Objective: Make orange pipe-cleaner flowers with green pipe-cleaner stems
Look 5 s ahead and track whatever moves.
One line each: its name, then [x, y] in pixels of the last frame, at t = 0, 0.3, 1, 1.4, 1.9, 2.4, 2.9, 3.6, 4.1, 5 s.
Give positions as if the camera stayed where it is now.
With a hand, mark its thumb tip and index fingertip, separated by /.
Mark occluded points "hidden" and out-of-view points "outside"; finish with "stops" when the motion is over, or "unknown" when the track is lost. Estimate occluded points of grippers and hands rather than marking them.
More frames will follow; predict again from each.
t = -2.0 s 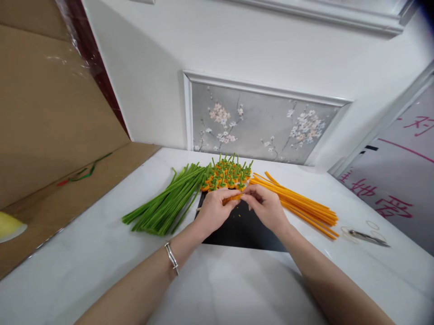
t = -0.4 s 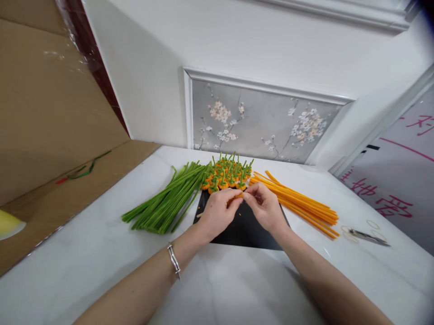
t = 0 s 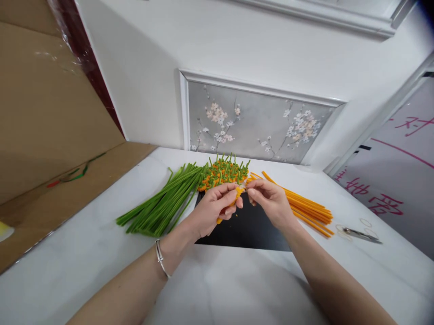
coiled orange pipe cleaner: [233, 200] [233, 203] [236, 207] [237, 207] [240, 193] [238, 191] [234, 197] stops
left hand: [239, 192]/[242, 194] [241, 192]/[242, 201] [244, 198]/[242, 214] [243, 198]/[241, 215] [243, 193]/[242, 208] [241, 195]/[242, 206] [238, 205]/[240, 192] [236, 211]/[237, 192] [236, 204]/[240, 204] [230, 199]/[235, 197]
right hand: [249, 190]/[248, 189] [248, 191]/[245, 189] [248, 202]/[242, 201] [247, 202]/[243, 201] [244, 193]/[239, 195] [246, 191]/[241, 187] [247, 192]/[249, 192] [250, 195]/[246, 192] [248, 197]/[244, 197] [246, 199]/[241, 196]

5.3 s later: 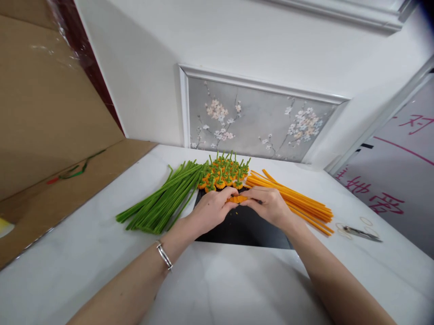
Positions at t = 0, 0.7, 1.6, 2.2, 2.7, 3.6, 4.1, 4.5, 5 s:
thin wooden stick: hidden [242, 198] [245, 196] [246, 195] [248, 194] [249, 194] [252, 190] [250, 192] [248, 195]
left hand: [234, 202]/[240, 195] [237, 205]/[240, 197] [233, 202]/[236, 196] [232, 199]/[231, 201] [232, 199]/[234, 198] [231, 198]/[232, 198] [234, 204]/[234, 188] [230, 195]/[233, 197] [227, 185]/[234, 183]
right hand: [243, 201]/[237, 199] [245, 198]/[239, 200] [248, 195]/[244, 197] [249, 195]/[244, 197] [250, 194]/[248, 199] [250, 194]/[246, 198] [254, 191]/[249, 194] [255, 191]/[251, 195] [257, 189]/[250, 191]

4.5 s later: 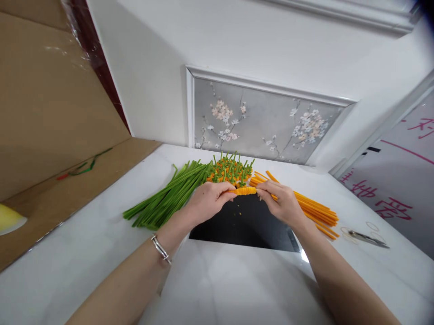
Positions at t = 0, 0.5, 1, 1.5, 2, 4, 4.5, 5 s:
coiled orange pipe cleaner: [241, 191] [241, 192] [241, 196] [237, 200] [233, 203] hidden hidden [236, 208]
thin wooden stick: [254, 193] [251, 195] [249, 197] [243, 200] [269, 202] [275, 204] stops
left hand: [235, 194]/[237, 196] [232, 185]/[239, 183] [241, 201]/[245, 197] [239, 202]/[240, 204] [240, 205]/[238, 208] unknown
right hand: [260, 191]/[255, 195] [262, 190]/[255, 191] [251, 198]/[245, 196] [246, 199]/[242, 201] [291, 210]/[287, 213] unknown

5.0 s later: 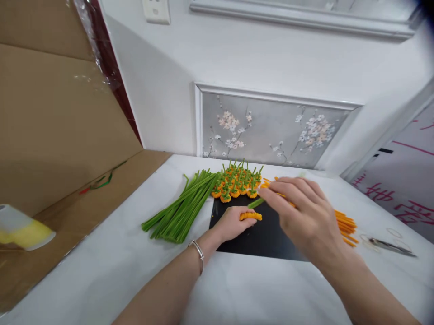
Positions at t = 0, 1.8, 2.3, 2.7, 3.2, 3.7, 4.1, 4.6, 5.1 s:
coiled orange pipe cleaner: [250, 216] [250, 211] [248, 204] [246, 203] [251, 209] [254, 211] stops
green pipe cleaner: [259, 201] [302, 231] [302, 229] [312, 214] [313, 219] [305, 220] [305, 219] [294, 220] [292, 219]
left hand: [257, 220]/[259, 216] [260, 213]/[259, 209] [257, 207]/[256, 202] [255, 207]/[254, 200] [259, 214]/[260, 206] [259, 217]/[258, 204] [256, 213]/[257, 208] stops

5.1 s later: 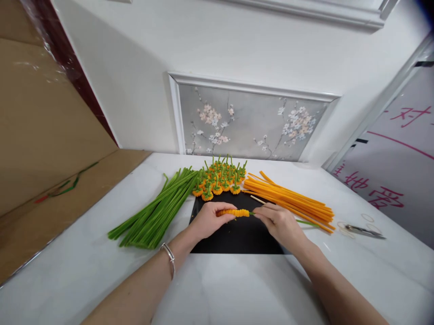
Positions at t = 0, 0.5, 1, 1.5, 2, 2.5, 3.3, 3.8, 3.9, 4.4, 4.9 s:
coiled orange pipe cleaner: [233, 212] [235, 215] [236, 217] [240, 206] [239, 208] [236, 214] [238, 211] [237, 213] [236, 212] [239, 219] [236, 219]
green pipe cleaner: [271, 217] [265, 216] [265, 215] [265, 209] [263, 211] [262, 213] [257, 211] [255, 213] [256, 211] [253, 215] [253, 213]
left hand: [235, 216]/[237, 210] [236, 219]/[239, 212] [237, 221]/[241, 215] [233, 210]/[233, 204] [232, 211]/[234, 206] [236, 217]/[240, 209] [237, 215]/[243, 212] [241, 217]/[245, 213] [240, 215]/[245, 213] [245, 223]/[250, 225] [235, 200]/[247, 211]
right hand: [257, 213]/[252, 214] [259, 215]/[253, 209] [256, 214]/[251, 216] [263, 208]/[256, 204] [263, 208]/[259, 211] [262, 210]/[256, 212] [261, 211]/[256, 210] [255, 213]/[249, 211] [258, 212]/[253, 208] [261, 212]/[254, 215] [259, 212]/[253, 214]

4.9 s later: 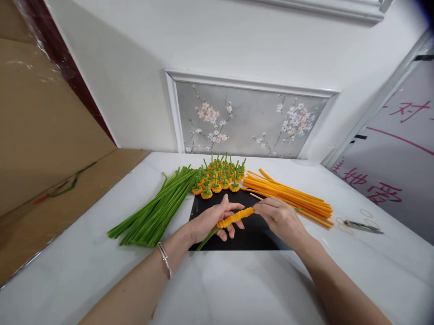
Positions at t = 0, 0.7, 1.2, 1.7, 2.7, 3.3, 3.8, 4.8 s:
coiled orange pipe cleaner: [235, 217] [227, 226] [233, 204] [236, 210] [254, 216] [239, 198] [236, 191] [242, 193]
green pipe cleaner: [252, 210] [247, 215] [252, 200] [250, 199] [265, 196] [264, 197] [255, 195] [261, 191]
left hand: [234, 198]/[246, 209] [243, 216]/[238, 228] [228, 203]/[235, 199] [242, 216]/[245, 215] [254, 244]/[255, 225] [242, 211]/[241, 192] [235, 197]/[236, 189] [244, 204]/[243, 195]
right hand: [258, 209]/[252, 211] [256, 212]/[254, 214] [264, 209]/[256, 212] [260, 212]/[248, 213] [283, 187]/[280, 189] [288, 193]/[284, 182] [254, 218]/[252, 223] [250, 217]/[246, 221]

